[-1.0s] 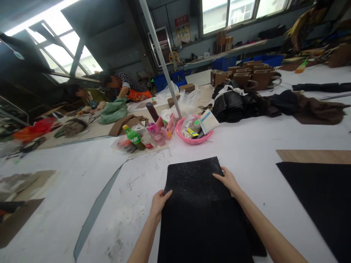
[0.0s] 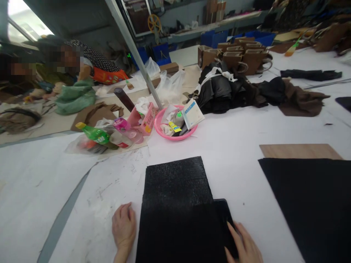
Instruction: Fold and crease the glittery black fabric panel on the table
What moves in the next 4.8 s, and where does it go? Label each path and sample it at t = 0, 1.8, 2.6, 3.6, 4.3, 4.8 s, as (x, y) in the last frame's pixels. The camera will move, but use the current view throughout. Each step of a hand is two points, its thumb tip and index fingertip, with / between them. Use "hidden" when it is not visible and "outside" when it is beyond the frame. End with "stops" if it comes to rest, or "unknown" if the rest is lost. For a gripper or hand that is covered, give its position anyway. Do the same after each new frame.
glittery black fabric panel stack: (180, 219) (180, 219) (180, 219) (188, 252) outside outside
black smartphone: (226, 226) (234, 206) (175, 140) (179, 147) stops
left hand: (130, 210)/(130, 205) (128, 212)/(130, 205) (128, 213)/(129, 206) (152, 245)/(146, 232) outside/(160, 257) outside
right hand: (229, 245)/(230, 225) (247, 208)/(244, 203) (184, 133)/(183, 139) (223, 224)/(227, 222) outside/(254, 257) outside

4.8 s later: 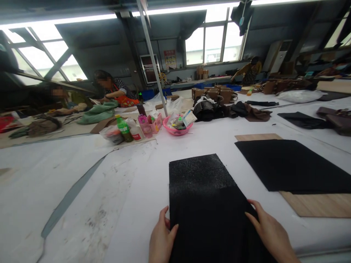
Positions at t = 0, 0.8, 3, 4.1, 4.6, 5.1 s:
left hand: (173, 224)/(168, 208) (196, 262)/(202, 248) (200, 237)/(203, 237) (178, 209)/(180, 203) (178, 210)/(180, 206) (179, 206)/(178, 206)
right hand: (249, 212)/(248, 203) outside/(210, 253) (218, 195)/(216, 197) (192, 205)/(190, 203) (190, 203)/(189, 206) (215, 199)/(213, 187)

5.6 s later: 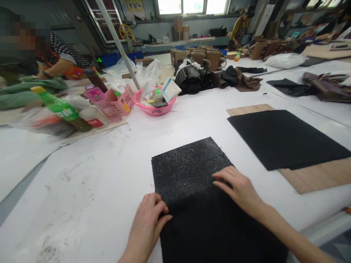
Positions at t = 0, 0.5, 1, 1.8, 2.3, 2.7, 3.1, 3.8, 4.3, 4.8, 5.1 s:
left hand: (168, 214)/(167, 215) (170, 219)/(166, 215) (162, 216)/(163, 213) (160, 221)/(164, 215) (160, 223)/(164, 215) (159, 224)/(164, 215) (159, 223)/(165, 214) (159, 226)/(164, 216) (156, 229)/(160, 214) (164, 232)/(170, 210) (164, 233)/(172, 212)
right hand: (218, 181)/(216, 178) (176, 211)/(174, 212) (179, 206)/(172, 209) (180, 206)/(172, 211) (179, 206)/(172, 211) (179, 208)/(172, 211) (178, 209)/(171, 211) (179, 207)/(170, 210) (179, 207)/(171, 210) (183, 204)/(179, 208) (185, 203)/(179, 206)

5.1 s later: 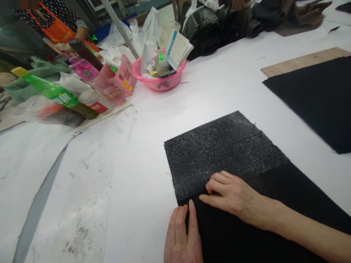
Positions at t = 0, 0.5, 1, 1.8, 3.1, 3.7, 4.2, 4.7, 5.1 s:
glittery black fabric panel stack: (236, 186) (238, 188) (236, 188) (240, 187) (239, 184) (239, 182) (239, 180) stops
left hand: (186, 225)/(192, 204) (192, 222)/(198, 202) (195, 220)/(202, 198) (210, 215)/(215, 193) (213, 205)/(224, 185) (221, 200)/(233, 181) (227, 199)/(236, 181) (226, 199)/(239, 181) (234, 194)/(242, 177)
right hand: (210, 197)/(202, 199) (209, 197)/(202, 198) (221, 192)/(215, 195) (238, 185)/(230, 189) (249, 180)/(241, 184) (257, 175)/(249, 181) (268, 172)/(256, 178) (265, 171)/(255, 176) (264, 170)/(254, 176)

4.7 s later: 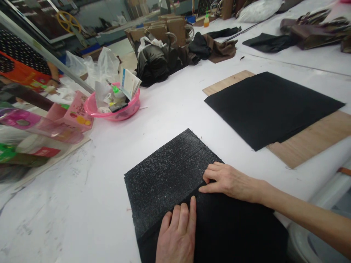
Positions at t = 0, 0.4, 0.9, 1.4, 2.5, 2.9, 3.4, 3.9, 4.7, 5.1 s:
glittery black fabric panel stack: (190, 200) (189, 199) (189, 198) (188, 197) (189, 197) (190, 197) (190, 196) (190, 193) stops
left hand: (185, 222)/(193, 200) (190, 214)/(196, 194) (188, 214)/(198, 193) (191, 210)/(201, 191) (198, 202)/(206, 186) (200, 198)/(209, 181) (204, 195)/(213, 178) (206, 191)/(215, 175) (210, 185)/(218, 170) (211, 184)/(218, 170)
right hand: (207, 186)/(202, 192) (206, 184)/(202, 191) (214, 178)/(209, 187) (212, 182)/(209, 186) (217, 177)/(213, 180) (221, 172)/(218, 177) (224, 170)/(219, 174) (225, 168)/(220, 173) (231, 163)/(224, 164) (228, 166)/(225, 169)

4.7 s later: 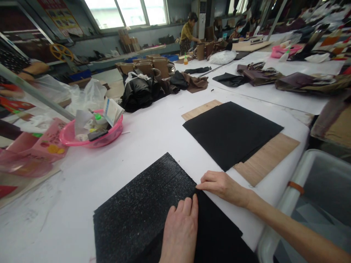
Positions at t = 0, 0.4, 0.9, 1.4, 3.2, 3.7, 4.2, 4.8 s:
glittery black fabric panel stack: (166, 224) (166, 226) (167, 226) (168, 227) (166, 247) stops
small white stick: (127, 132) (127, 132) (127, 132) (127, 132) (127, 132) (126, 137) (145, 162) (187, 248)
right hand: (203, 188)/(198, 190) (201, 191)/(199, 195) (202, 192)/(201, 196) (206, 192)/(198, 194) (132, 145)/(130, 143) (122, 138)/(125, 135) (139, 168)/(140, 160) outside/(190, 254)

